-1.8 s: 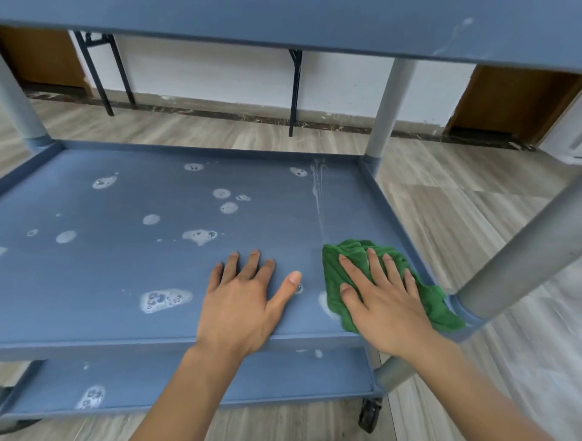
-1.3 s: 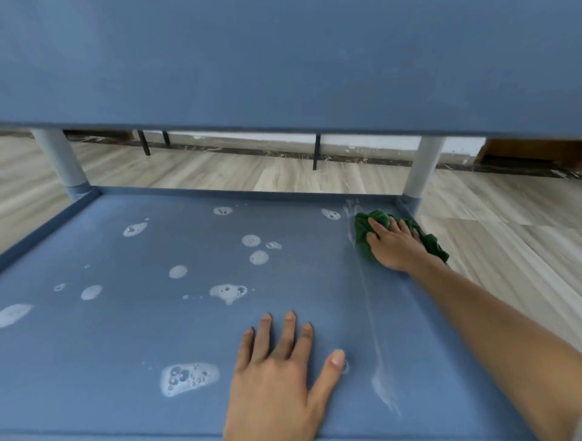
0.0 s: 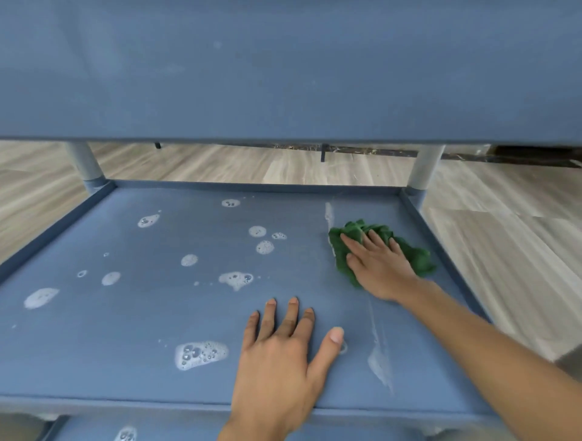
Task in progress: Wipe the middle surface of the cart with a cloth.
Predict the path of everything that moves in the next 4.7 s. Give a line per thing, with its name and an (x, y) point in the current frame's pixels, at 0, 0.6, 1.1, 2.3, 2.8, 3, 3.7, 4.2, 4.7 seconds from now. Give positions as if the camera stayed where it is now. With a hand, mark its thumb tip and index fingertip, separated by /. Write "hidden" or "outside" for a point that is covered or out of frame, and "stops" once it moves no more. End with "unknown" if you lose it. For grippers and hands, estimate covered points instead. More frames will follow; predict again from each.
green cleaning cloth: (375, 252) (403, 348) (370, 227) (350, 290) (367, 362) (364, 346) (353, 209) (326, 235) (343, 348)
left hand: (337, 341)/(315, 302) (324, 337)/(309, 306) (325, 321)/(308, 335) (309, 320)/(296, 309) (293, 373)/(277, 311) (298, 392)/(283, 316) (269, 369)/(271, 339) (319, 372)/(284, 312) (205, 368)/(176, 302)
right hand: (351, 254)/(343, 232) (362, 339)/(360, 300) (348, 219)/(351, 206) (328, 300)/(310, 272) (328, 363)/(319, 319) (325, 340)/(319, 301) (330, 204)/(334, 195) (307, 240)/(293, 225) (310, 355)/(295, 317)

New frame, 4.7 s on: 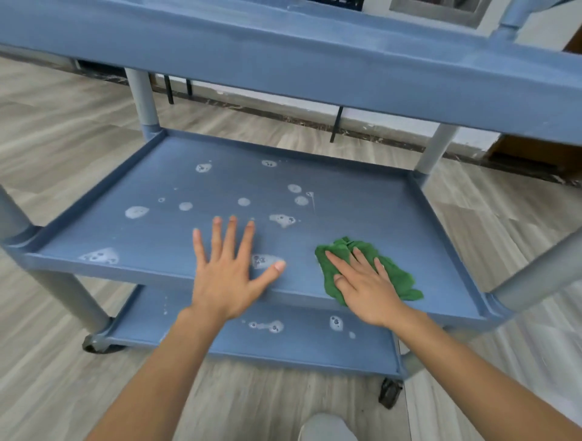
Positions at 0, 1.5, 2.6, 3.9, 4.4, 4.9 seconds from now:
green cleaning cloth: (362, 272) (348, 178) (318, 275) (294, 172) (282, 210) (272, 268)
left hand: (279, 263)/(249, 225) (223, 255)/(216, 259) (226, 265)/(212, 245) (226, 279)/(206, 252) (230, 259)/(209, 250) (201, 241)/(213, 234)
right hand: (339, 273)/(328, 249) (328, 172)/(328, 163) (290, 273)/(290, 246) (275, 166)/(275, 156) (262, 208)/(259, 191) (242, 261)/(248, 236)

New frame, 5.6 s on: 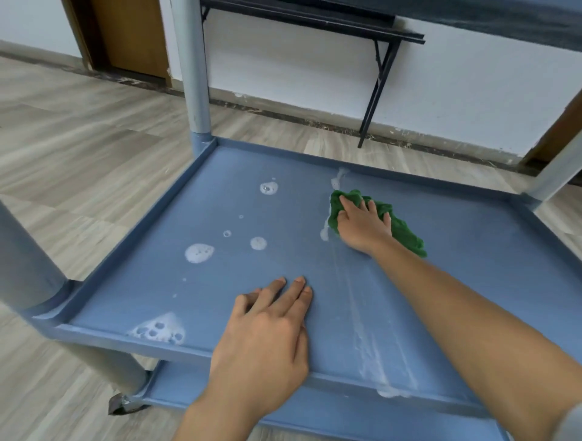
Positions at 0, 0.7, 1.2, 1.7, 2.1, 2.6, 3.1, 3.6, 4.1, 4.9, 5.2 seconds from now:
green cleaning cloth: (371, 223) (354, 200) (372, 300) (376, 332) (328, 289) (369, 201) (345, 178) (304, 181) (278, 255) (474, 343) (465, 345)
left hand: (297, 335)/(303, 304) (298, 338)/(305, 302) (292, 322)/(292, 285) (303, 298)/(303, 275) (277, 294)/(264, 245) (303, 287)/(275, 270) (285, 274)/(277, 271) (299, 281)/(283, 286) (305, 287)/(271, 257) (314, 309)/(280, 263) (321, 308)/(285, 263)
right hand: (345, 212)/(343, 195) (330, 195)/(325, 181) (336, 292)/(331, 259) (324, 318)/(329, 280) (279, 297)/(278, 257) (351, 188)/(354, 192) (327, 167)/(320, 165) (276, 175)/(267, 164) (249, 282)/(218, 284) (465, 358)/(443, 318) (431, 357)/(420, 311)

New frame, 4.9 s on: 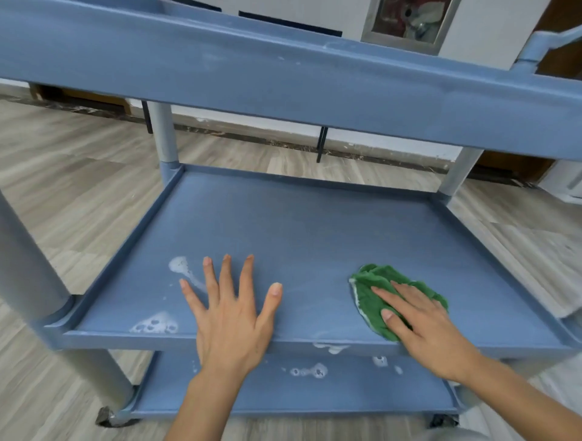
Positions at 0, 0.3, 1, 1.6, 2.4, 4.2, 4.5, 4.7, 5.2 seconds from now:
green cleaning cloth: (393, 300) (387, 302) (267, 296) (176, 256) (130, 288) hidden hidden (95, 419) (119, 338)
left hand: (274, 285)/(249, 259) (280, 285)/(253, 259) (129, 283)/(133, 264) (36, 312)/outside (43, 255)/outside unknown
right hand: (387, 311)/(374, 287) (366, 315)/(357, 284) (233, 308)/(235, 277) (148, 272)/(137, 256) (61, 337)/(63, 302) unknown

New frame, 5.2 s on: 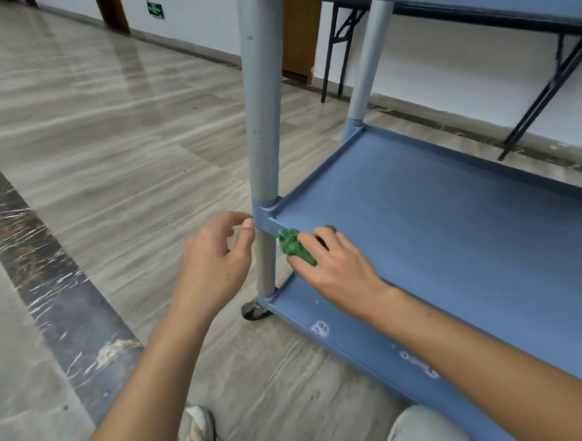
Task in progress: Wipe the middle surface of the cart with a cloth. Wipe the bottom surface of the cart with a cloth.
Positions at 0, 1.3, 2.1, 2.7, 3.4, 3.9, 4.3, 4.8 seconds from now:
green cleaning cloth: (303, 244) outside (451, 373) outside outside outside outside outside
left hand: (246, 217)/(255, 217) outside/(558, 433) (446, 341)/(450, 335) (549, 413)/(548, 414) outside/(497, 400) outside/(502, 397) (457, 440)/(494, 409) outside/(488, 417)
right hand: (316, 250)/(308, 257) outside (457, 372)/(451, 354) outside/(578, 434) outside/(544, 429) outside/(539, 417) outside/(540, 433) (515, 418)/(528, 397)

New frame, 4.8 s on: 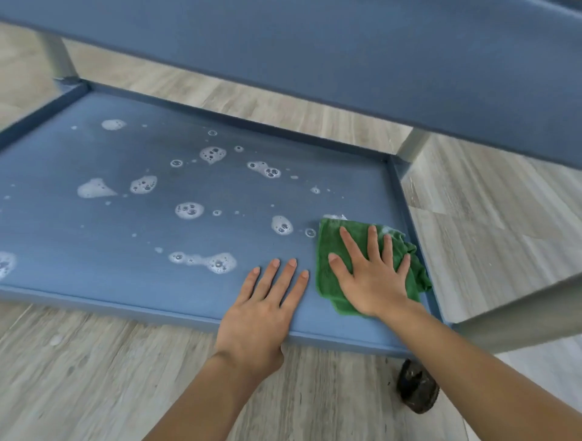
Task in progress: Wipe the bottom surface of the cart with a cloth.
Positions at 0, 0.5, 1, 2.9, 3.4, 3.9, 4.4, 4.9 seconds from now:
green cleaning cloth: (368, 266) (357, 197) (356, 178) (352, 178) (338, 164) (317, 227) (288, 270) (309, 189)
left hand: (275, 324)/(299, 263) (279, 320)/(302, 261) (277, 308)/(306, 262) (275, 288)/(288, 284) (283, 286)/(298, 279) (197, 278)/(171, 215) (152, 278)/(133, 220) (183, 289)/(158, 240)
right hand: (334, 254)/(346, 227) (330, 189)/(341, 174) (326, 171)/(339, 159) (326, 174)/(333, 160) (316, 164)/(322, 166) (289, 232)/(299, 210) (260, 270)/(271, 237) (287, 182)/(295, 167)

